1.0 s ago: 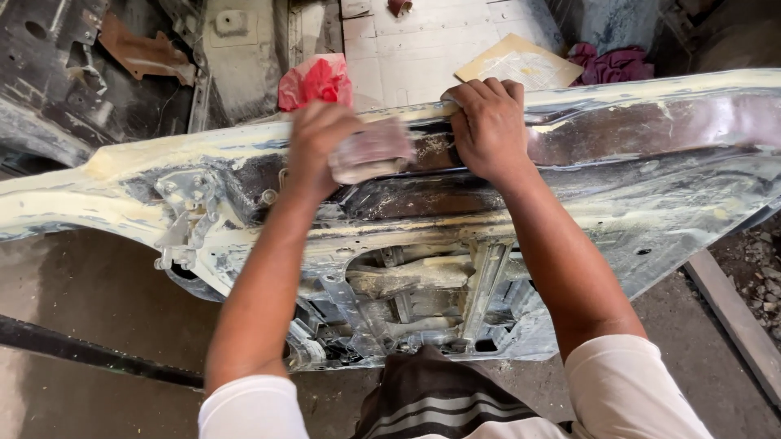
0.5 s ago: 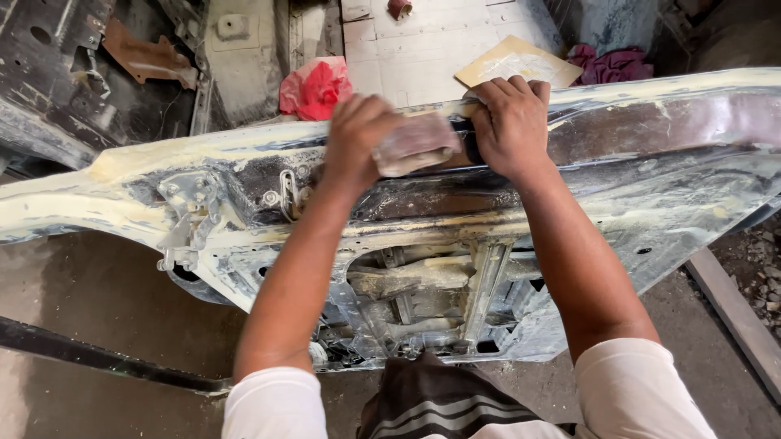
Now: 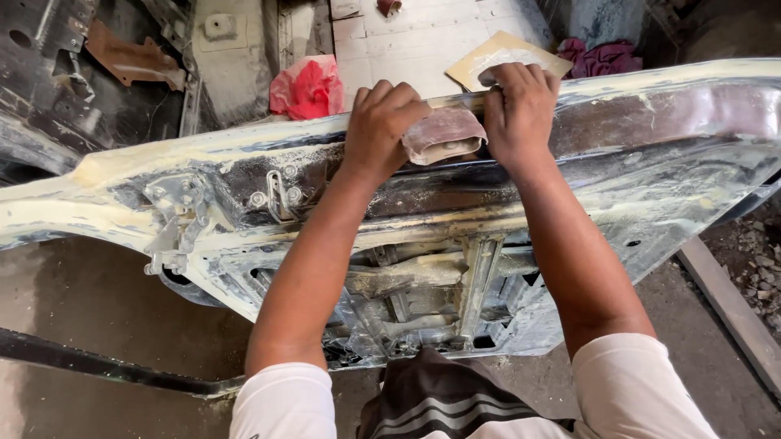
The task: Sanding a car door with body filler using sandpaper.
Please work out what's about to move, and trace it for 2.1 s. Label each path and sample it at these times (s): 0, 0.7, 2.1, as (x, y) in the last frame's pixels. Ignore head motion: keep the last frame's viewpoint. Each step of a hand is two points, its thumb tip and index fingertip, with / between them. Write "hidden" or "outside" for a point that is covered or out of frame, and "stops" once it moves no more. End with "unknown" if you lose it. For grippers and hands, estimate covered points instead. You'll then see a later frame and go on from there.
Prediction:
folded reddish sandpaper: (442, 134) (344, 152) (344, 153)
left hand: (410, 129)/(426, 113) (368, 166)/(345, 133) (364, 157)/(348, 129)

